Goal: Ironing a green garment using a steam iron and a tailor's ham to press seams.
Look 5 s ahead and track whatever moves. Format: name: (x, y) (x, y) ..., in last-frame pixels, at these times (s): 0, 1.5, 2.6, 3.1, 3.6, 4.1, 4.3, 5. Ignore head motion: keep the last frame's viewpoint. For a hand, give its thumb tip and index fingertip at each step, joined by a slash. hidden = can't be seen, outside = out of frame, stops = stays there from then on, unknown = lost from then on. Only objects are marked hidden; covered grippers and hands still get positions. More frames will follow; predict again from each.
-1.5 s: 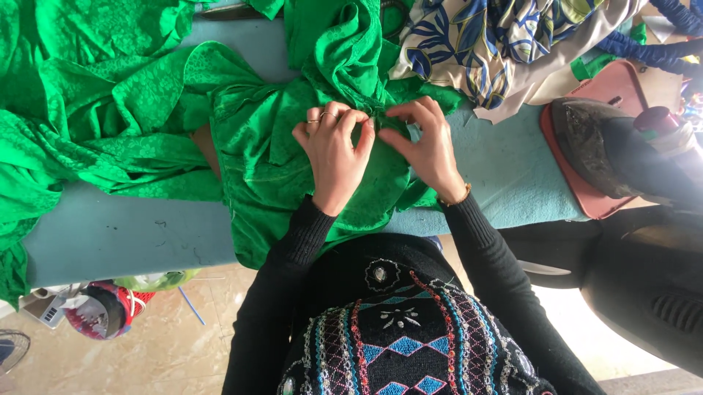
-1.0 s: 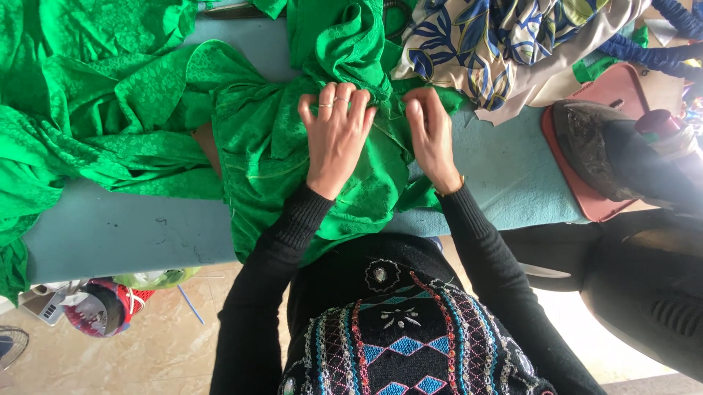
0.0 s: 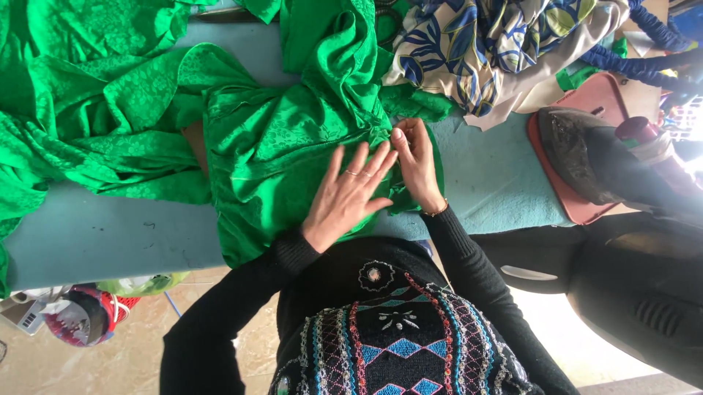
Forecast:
green satin garment: (297, 143) (274, 140) (283, 134) (283, 132) (294, 133) (292, 132) (291, 129) (290, 125)
steam iron with red-tipped handle: (610, 160) (610, 160) (610, 160) (610, 160) (610, 160) (610, 160) (610, 160) (569, 176)
left hand: (393, 202)/(397, 154) (361, 217)/(362, 191) (375, 195)/(378, 149) (376, 206)/(385, 159) (382, 212)/(390, 171) (380, 209)/(386, 174) (380, 207)/(388, 172) (377, 204)/(385, 161)
right hand: (396, 130)/(395, 130) (415, 162)/(387, 131) (379, 206)/(384, 200) (404, 146)/(395, 117) (404, 145)/(407, 115) (398, 168)/(390, 130) (410, 151)/(410, 111) (580, 173)/(593, 145)

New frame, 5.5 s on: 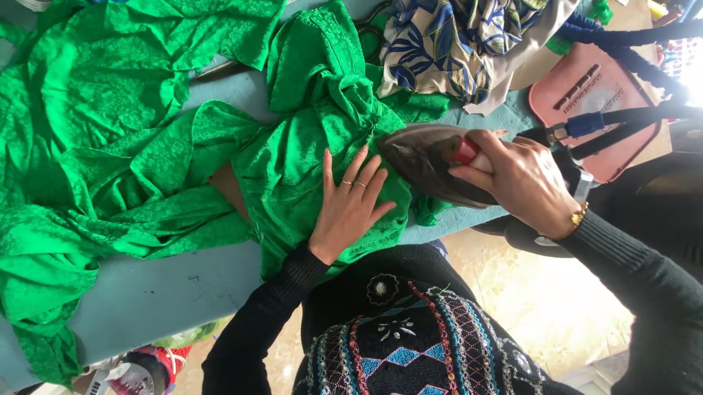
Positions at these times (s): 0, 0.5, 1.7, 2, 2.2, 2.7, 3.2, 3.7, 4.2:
green satin garment: (297, 159) (317, 186) (277, 169) (282, 162) (282, 165) (285, 168) (285, 169) (286, 164) (286, 162)
steam iron with red-tipped handle: (456, 165) (452, 167) (473, 180) (478, 179) (473, 172) (473, 170) (440, 164) (419, 167) (420, 163)
left hand: (401, 199)/(385, 169) (354, 120)/(350, 108) (359, 157)/(347, 151) (366, 162)/(352, 148) (373, 168)/(357, 152) (385, 165)/(368, 147) (388, 174)/(370, 151) (367, 217)/(340, 181) (366, 213)/(340, 180)
right hand: (453, 172)/(468, 137) (444, 157)/(468, 138) (476, 171)/(491, 151) (488, 168)/(501, 143) (488, 161)/(504, 139) (491, 158)/(507, 137) (450, 154)/(478, 130) (435, 150)/(451, 122) (433, 148)/(448, 112)

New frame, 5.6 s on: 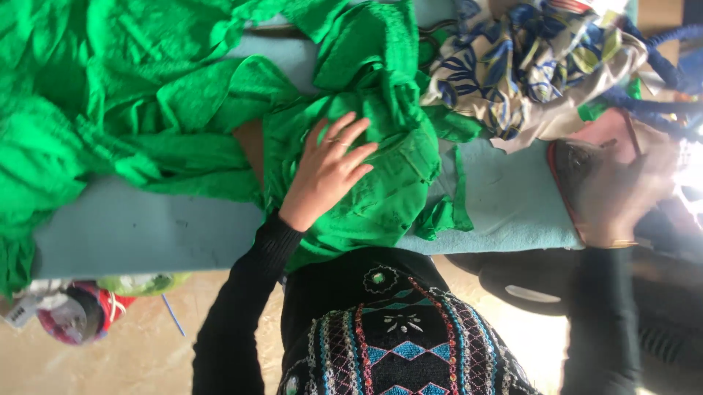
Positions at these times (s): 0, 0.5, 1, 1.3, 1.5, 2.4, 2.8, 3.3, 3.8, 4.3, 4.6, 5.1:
green satin garment: (351, 165) (333, 164) (340, 162) (364, 141) (378, 144) (338, 101) (344, 106) (358, 125) (373, 109) (372, 118) stops
brown tailor's ham: (250, 145) (255, 145) (257, 161) (282, 170) (300, 173) (365, 181) (358, 191) (368, 219) (363, 197) (361, 201) (376, 205) (442, 196)
left hand: (370, 165)/(373, 149) (260, 181)/(256, 167) (263, 174)/(273, 161) (278, 189)/(279, 164) (299, 191)/(297, 171) (388, 216)/(394, 205) (316, 161)/(304, 158) (323, 221)/(316, 233) (369, 115)/(363, 77) (342, 115)/(334, 72) (318, 115)/(310, 87) (374, 162)/(320, 136)
right hand: (607, 153)/(585, 137) (449, 137)/(441, 132) (467, 114)/(460, 114) unknown

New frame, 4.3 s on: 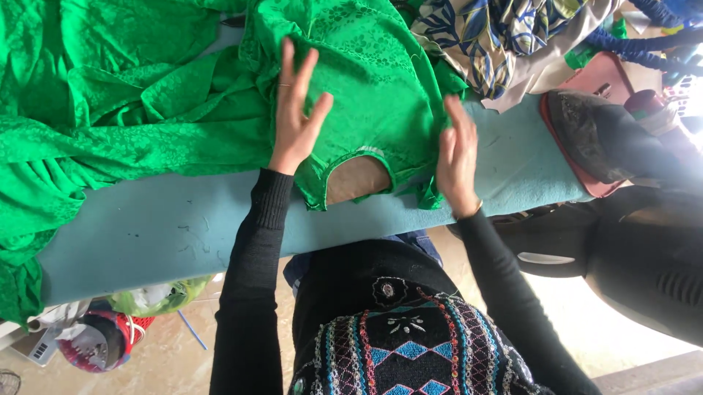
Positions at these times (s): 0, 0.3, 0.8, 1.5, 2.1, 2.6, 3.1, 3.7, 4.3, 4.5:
green satin garment: (357, 93) (357, 94) (362, 92) (358, 92) (372, 78) (352, 90) (356, 95) (368, 90) (375, 88) (376, 97)
brown tailor's ham: (358, 180) (372, 180) (436, 159) (440, 159) (443, 168) stops
steam iron with red-tipped handle: (613, 138) (613, 138) (613, 138) (613, 138) (622, 133) (469, 155) (468, 184) (485, 187) (475, 172) (485, 186)
left hand: (326, 94)/(312, 52) (302, 98)/(291, 71) (365, 138)/(308, 119) (423, 113)/(428, 61) (422, 163)/(420, 108) (388, 189)/(375, 145) (390, 114)/(402, 82) (370, 96)/(366, 53) (361, 91)/(361, 56) (356, 87)/(356, 54)
right hand: (450, 129)/(447, 99) (463, 118)/(440, 103) (482, 47)/(449, 50) (447, 149)/(471, 113) (630, 120)/(635, 105) (470, 154)/(492, 136) (465, 183)/(491, 169) (482, 190)/(507, 172) (475, 170)/(499, 166) (489, 183)/(510, 181)

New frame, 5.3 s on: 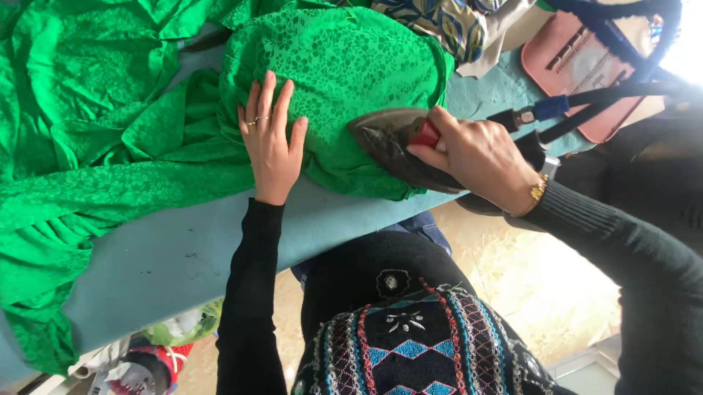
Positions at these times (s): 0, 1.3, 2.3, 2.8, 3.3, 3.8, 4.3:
green satin garment: (324, 93) (347, 87) (341, 92) (323, 124) (287, 171) (294, 181) (294, 169)
brown tailor's ham: (417, 150) (417, 150) (426, 142) (435, 158) (381, 204) (400, 227) (389, 167)
steam iron with red-tipped handle: (423, 149) (490, 156) (626, 84) stops
left hand: (307, 118)/(291, 84) (327, 106)/(306, 73) (287, 55)/(266, 53) (231, 189)/(185, 183) (207, 202)/(168, 205) (353, 176)/(354, 162) (234, 129)/(224, 120)
right hand: (415, 150)/(438, 126) (489, 152)/(502, 133) (440, 153)/(427, 146) (466, 145)/(452, 105) (386, 216)/(384, 154) (450, 201)/(401, 151) (404, 124)/(394, 100)

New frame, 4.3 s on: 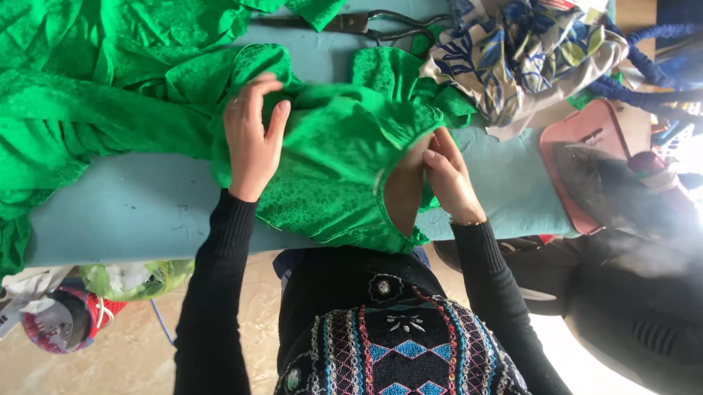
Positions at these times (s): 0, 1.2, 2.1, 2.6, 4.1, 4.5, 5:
green satin garment: (319, 159) (333, 116) (366, 105) (358, 161) (349, 126) (359, 130) (360, 127)
brown tailor's ham: (406, 187) (433, 170) (320, 182) (260, 220) (287, 164) stops
left hand: (285, 102)/(279, 91) (386, 227)/(353, 202) (280, 134)/(292, 134) (217, 165)/(236, 156) (382, 194)/(363, 160) (382, 189)/(363, 159) (411, 180)/(398, 147)
right hand: (427, 157)/(425, 133) (483, 153)/(450, 141) (397, 261)/(378, 250) (474, 187)/(465, 193) (383, 164)/(385, 146) (437, 133)/(436, 123) (425, 163)/(422, 150)

